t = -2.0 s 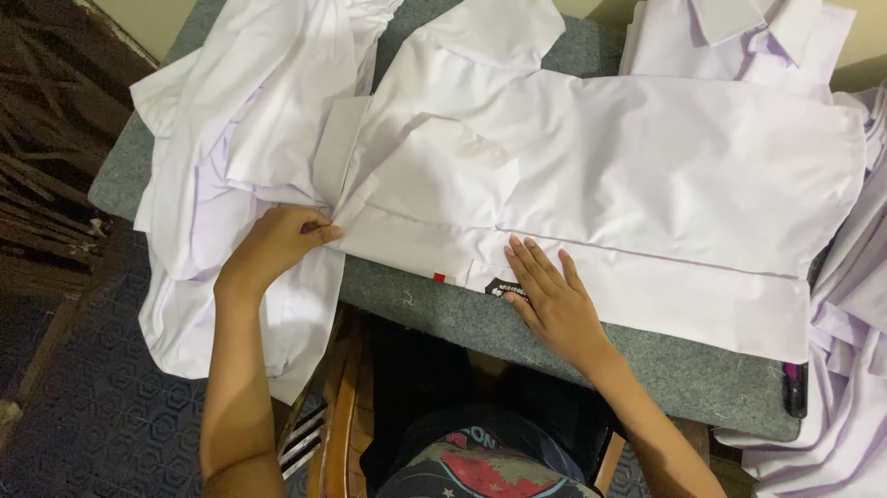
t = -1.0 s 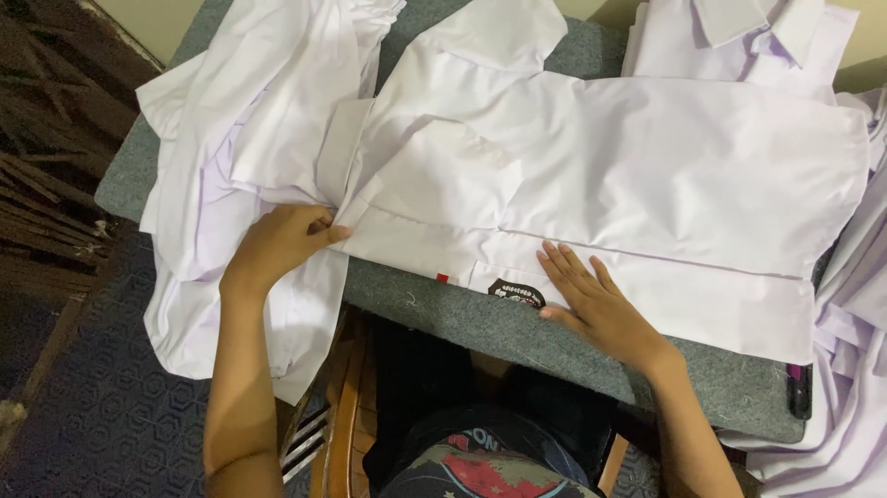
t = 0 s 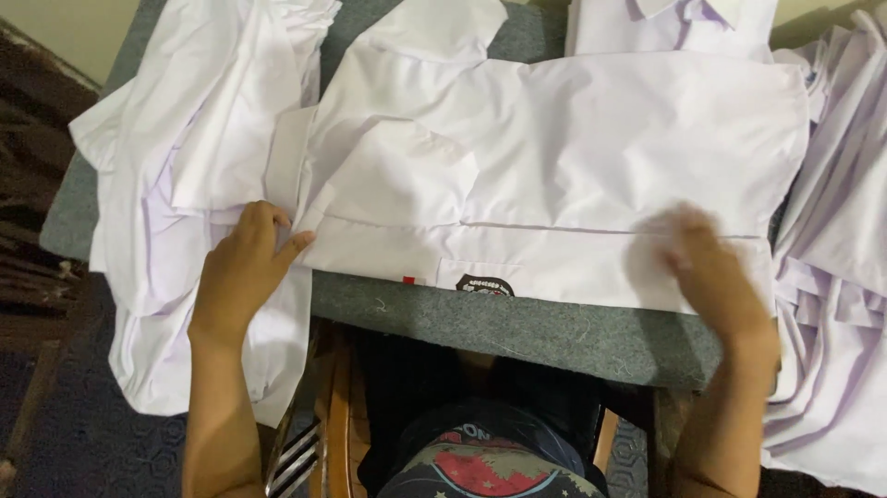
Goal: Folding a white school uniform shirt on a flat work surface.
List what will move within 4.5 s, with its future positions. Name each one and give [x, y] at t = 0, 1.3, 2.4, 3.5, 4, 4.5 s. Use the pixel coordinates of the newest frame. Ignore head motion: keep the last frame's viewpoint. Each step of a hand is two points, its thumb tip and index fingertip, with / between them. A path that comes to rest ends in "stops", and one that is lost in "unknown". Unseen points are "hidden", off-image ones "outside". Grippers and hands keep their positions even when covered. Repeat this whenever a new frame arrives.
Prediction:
left hand: [311, 235]/[280, 232] [400, 270]/[390, 212] stops
right hand: [685, 236]/[667, 248] [691, 309]/[641, 275] [708, 310]/[763, 265] [703, 290]/[725, 252] [721, 292]/[767, 247] [703, 294]/[740, 246]

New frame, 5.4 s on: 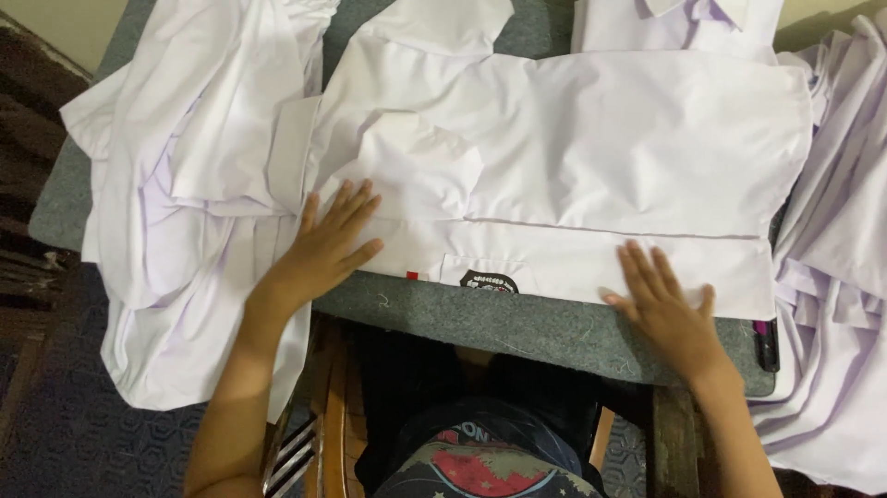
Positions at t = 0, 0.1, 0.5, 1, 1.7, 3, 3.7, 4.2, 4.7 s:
left hand: [383, 244]/[384, 200] [357, 234]/[370, 207] [272, 229]/[276, 213] [387, 124]/[369, 135] [401, 101]/[390, 93] [315, 174]/[349, 187] [347, 245]/[334, 221] [397, 247]/[379, 225] [406, 253]/[405, 211]
right hand: [613, 306]/[616, 256] [628, 297]/[647, 260] [507, 306]/[492, 258] [471, 138]/[472, 136] [467, 144]/[465, 128] [437, 219]/[415, 198] [437, 274]/[423, 262] [434, 271]/[425, 269] [436, 268]/[431, 271]

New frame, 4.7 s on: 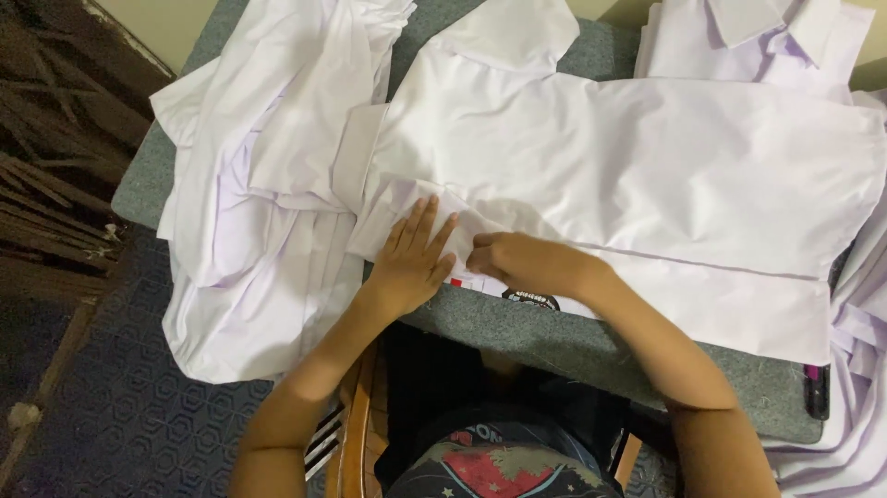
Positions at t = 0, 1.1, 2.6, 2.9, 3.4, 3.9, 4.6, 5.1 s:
white school uniform shirt: [601, 196] [600, 193] [594, 199] [597, 199] [597, 227] [595, 229] [575, 234] [586, 233]
left hand: [452, 256]/[454, 216] [453, 255]/[458, 214] [358, 248]/[432, 229] [385, 252]/[427, 224] [354, 274]/[420, 242] [449, 242]/[469, 213] [577, 132]/[570, 111] [579, 120]/[580, 102]
right hand: [482, 274]/[476, 277] [460, 205]/[438, 187] [787, 366]/[769, 316] [787, 351]/[776, 316] [806, 409]/[784, 376] [809, 332]/[792, 299] [799, 158]/[824, 145] [835, 170]/[845, 155]

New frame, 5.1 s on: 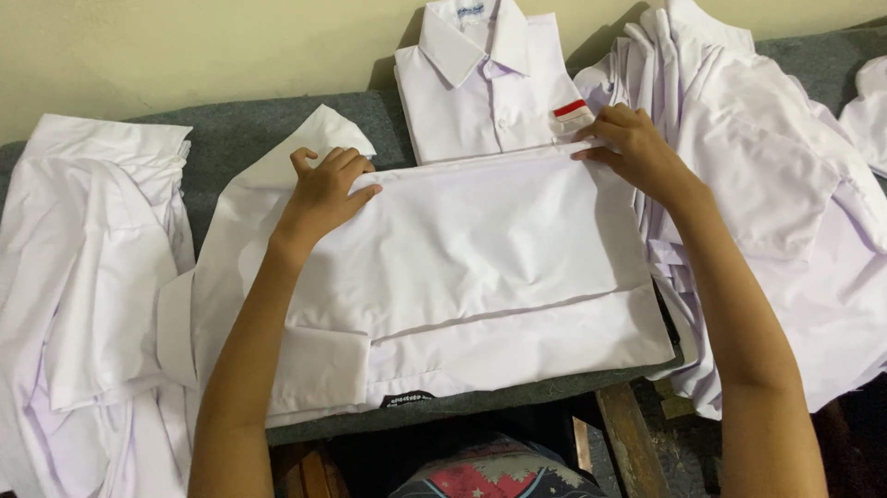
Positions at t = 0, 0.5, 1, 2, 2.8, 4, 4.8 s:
white school uniform shirt: [430, 281] [427, 280] [423, 277] [424, 290] [425, 299] [421, 307] [431, 301]
left hand: [376, 190]/[369, 176] [405, 187]/[406, 158] [412, 178]/[408, 165] [417, 207]/[400, 197] [402, 259]/[413, 257] [456, 281]/[454, 244] [286, 220]/[291, 232]
right hand: [579, 154]/[578, 141] [514, 214]/[502, 188] [636, 167]/[655, 141] [580, 168]/[588, 157] [611, 221]/[596, 220] [569, 233]/[581, 205] [417, 259]/[413, 243]

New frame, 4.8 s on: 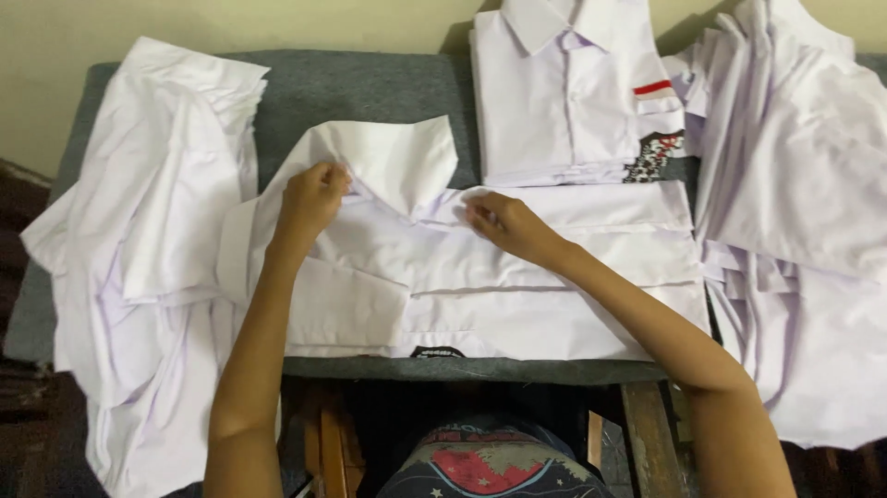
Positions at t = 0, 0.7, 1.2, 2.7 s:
left hand: [347, 168]/[347, 182] [254, 139]/[323, 158] [300, 180]/[288, 162] [348, 180]/[340, 176]
right hand: [468, 222]/[465, 207] [378, 255]/[374, 233] [411, 250]/[393, 237] [648, 208]/[651, 184]

